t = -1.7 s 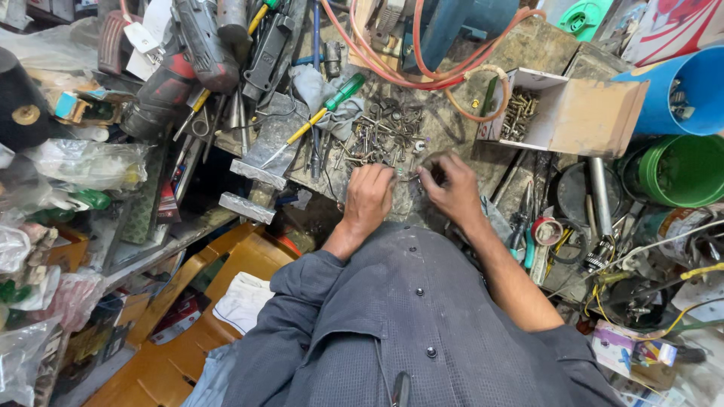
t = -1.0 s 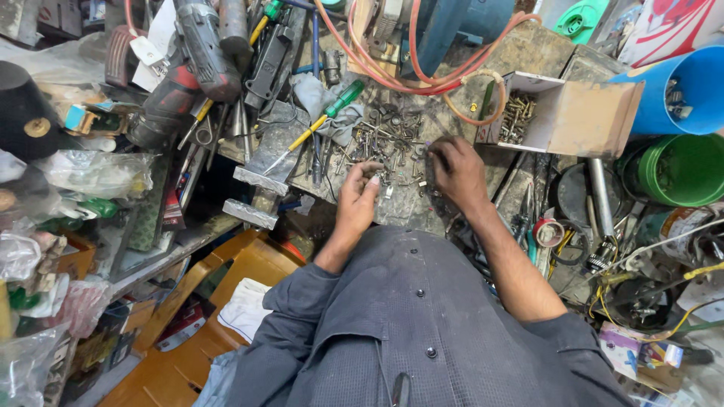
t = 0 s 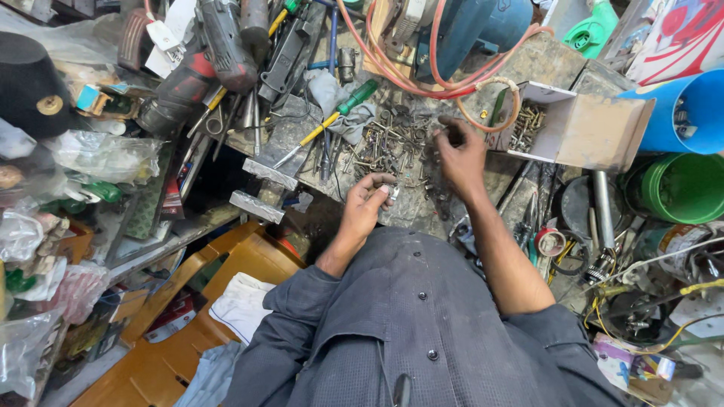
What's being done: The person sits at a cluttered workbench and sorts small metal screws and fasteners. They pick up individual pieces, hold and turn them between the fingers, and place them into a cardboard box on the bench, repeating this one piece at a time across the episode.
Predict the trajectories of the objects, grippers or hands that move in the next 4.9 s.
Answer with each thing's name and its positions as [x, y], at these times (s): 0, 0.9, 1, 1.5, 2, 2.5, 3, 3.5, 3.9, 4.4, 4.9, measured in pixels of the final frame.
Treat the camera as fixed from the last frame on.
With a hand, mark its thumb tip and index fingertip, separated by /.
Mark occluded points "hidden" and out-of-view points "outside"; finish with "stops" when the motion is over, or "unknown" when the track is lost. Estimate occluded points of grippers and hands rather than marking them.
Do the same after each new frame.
small metal fastener: hidden [429, 145] [427, 152] [455, 174] [570, 158] [689, 201] hidden hidden hidden hidden hidden
small metal clip: hidden hidden hidden hidden hidden hidden hidden [427, 179] [437, 200] [664, 152] hidden
left hand: [387, 188]/[394, 180] [391, 188]/[398, 181] [392, 188]/[400, 181] [396, 191]/[405, 183] [392, 192]/[400, 185] [395, 191]/[402, 185] [398, 188]/[406, 182] [401, 192]/[402, 183] [430, 201]/[428, 189] [401, 190]/[401, 182] [399, 193]/[399, 183]
right hand: [437, 128]/[440, 117] [428, 143]/[426, 140] [434, 154]/[431, 151] [459, 176]/[457, 174] [573, 155]/[576, 153] [692, 204]/[694, 201] [572, 183]/[574, 177] [433, 184]/[435, 173] [449, 183]/[427, 182] [675, 152]/[679, 138] outside

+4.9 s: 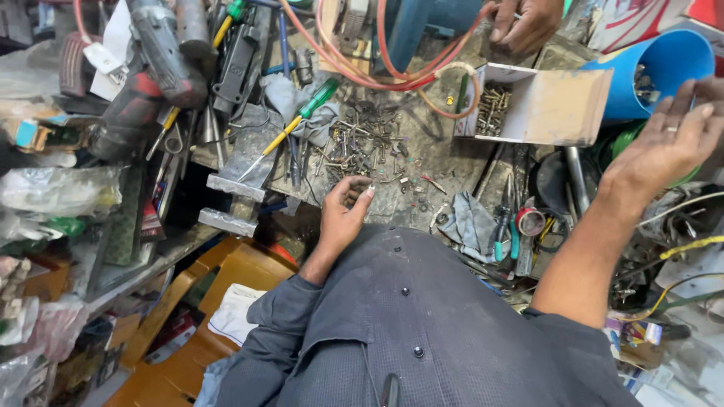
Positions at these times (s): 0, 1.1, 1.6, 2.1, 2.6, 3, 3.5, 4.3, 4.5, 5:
left hand: [370, 192]/[370, 182] [381, 188]/[383, 181] [372, 183]/[379, 171] [382, 184]/[390, 182] [408, 196]/[407, 182] [386, 190]/[385, 178] [386, 190]/[385, 178] [374, 189]/[372, 180] [380, 192]/[378, 183] [380, 192]/[378, 183]
right hand: [709, 108]/[722, 85] [405, 168]/[408, 163] [407, 168]/[410, 166] [433, 178]/[414, 172] [426, 188]/[419, 178] [667, 170]/[672, 158] [540, 169]/[537, 164] [432, 166]/[423, 163] [416, 168]/[414, 165] [434, 158]/[434, 156]

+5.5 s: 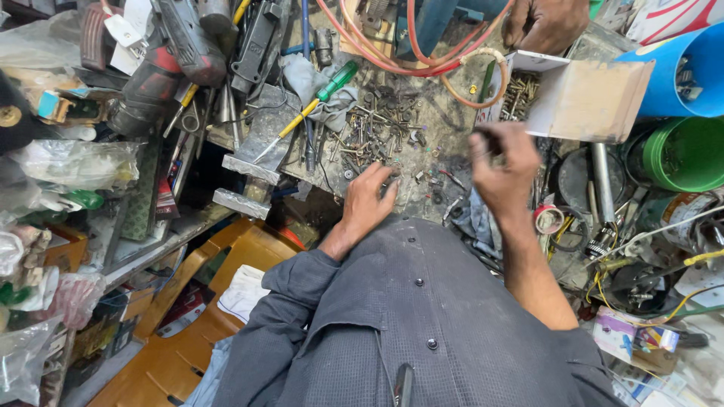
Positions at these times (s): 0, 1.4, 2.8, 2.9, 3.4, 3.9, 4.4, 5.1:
thin metal screw: hidden [412, 129] [712, 144] hidden hidden hidden hidden hidden
left hand: [397, 184]/[396, 173] [393, 182]/[392, 170] [417, 181]/[416, 163] [415, 180]/[413, 162] [393, 173]/[390, 159] [381, 178]/[378, 165] [387, 178]/[387, 166] [379, 178]/[376, 166]
right hand: [469, 136]/[479, 125] [419, 137]/[422, 126] [708, 152]/[718, 146] [722, 153]/outside [654, 159]/[666, 151] [406, 154]/[403, 144] [515, 131]/[519, 122] [407, 149]/[406, 141]

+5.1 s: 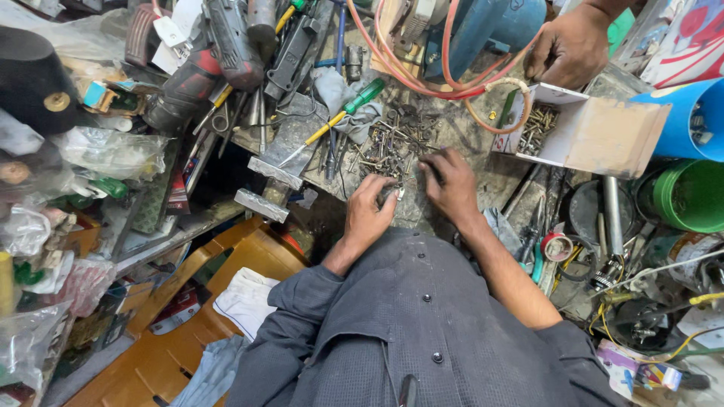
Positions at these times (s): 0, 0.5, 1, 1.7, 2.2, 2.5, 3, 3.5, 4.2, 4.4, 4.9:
small grey rag: [360, 122] [360, 122] [360, 122] [360, 122] [360, 122] [360, 122] [360, 122] [365, 104] [363, 112] stops
left hand: [395, 194]/[394, 181] [386, 187]/[385, 176] [386, 188]/[385, 177] [391, 182]/[390, 168] [401, 173]/[385, 138] [419, 183]/[406, 144] [376, 164]/[369, 127] [362, 143]/[351, 100] [376, 198]/[364, 164] [381, 193]/[375, 158] [376, 185]/[368, 162]
right hand: [424, 168]/[424, 160] [406, 176]/[409, 161] [561, 133]/[559, 123] [443, 150]/[448, 145] [435, 133]/[430, 129] [418, 117]/[411, 106] [386, 120]/[385, 106] [382, 142]/[387, 125] [407, 124]/[408, 113] [416, 135]/[416, 125] [449, 151]/[447, 144]

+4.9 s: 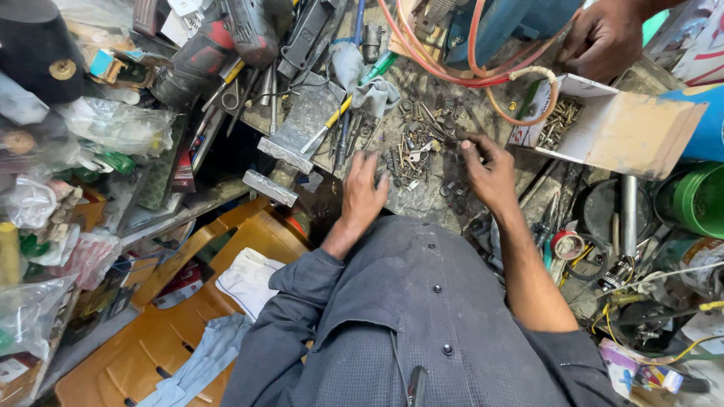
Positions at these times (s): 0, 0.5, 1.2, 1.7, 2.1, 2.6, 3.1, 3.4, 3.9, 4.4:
handful of small metal washers: hidden hidden hidden hidden hidden hidden hidden hidden [424, 173] [418, 190]
left hand: [386, 174]/[379, 150] [388, 174]/[384, 150] [390, 177]/[390, 165] [381, 170]/[381, 150] [376, 167]/[373, 158] [379, 161]/[380, 144] [401, 123]/[405, 102] [408, 114]/[406, 105] [420, 170]/[429, 164] [418, 193]/[433, 179]
right hand: [464, 144]/[462, 135] [503, 159]/[488, 157] [491, 176]/[483, 173] [482, 180]/[474, 179] [406, 181]/[405, 170] [401, 168]/[400, 166] [458, 181]/[464, 198] [477, 191]/[476, 205] [484, 183]/[470, 194] [466, 185]/[458, 200]

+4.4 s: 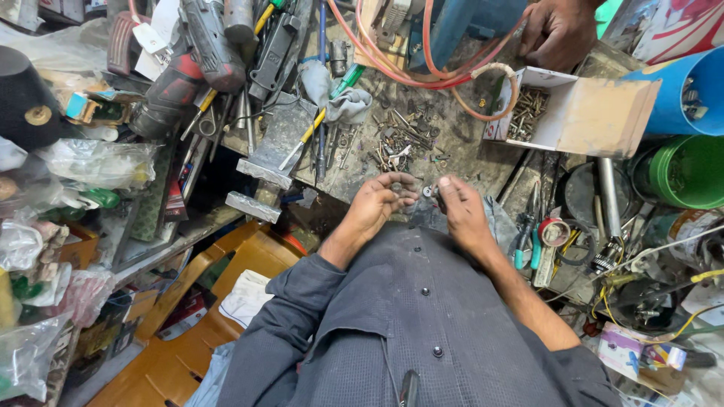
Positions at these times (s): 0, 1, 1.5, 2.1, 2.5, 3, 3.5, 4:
left hand: [399, 195]/[411, 179] [386, 118]/[387, 110] [398, 115]/[398, 109] [394, 168]/[409, 171] [391, 172]/[405, 181] [395, 169]/[415, 174] [407, 181]/[416, 184] [424, 206]/[432, 206]
right hand: [442, 181]/[437, 197] [445, 128]/[444, 129] [486, 146]/[470, 156] [427, 183]/[427, 169] [440, 136]/[444, 125] [439, 141]/[443, 127] [482, 167]/[478, 164] [447, 220]/[463, 212]

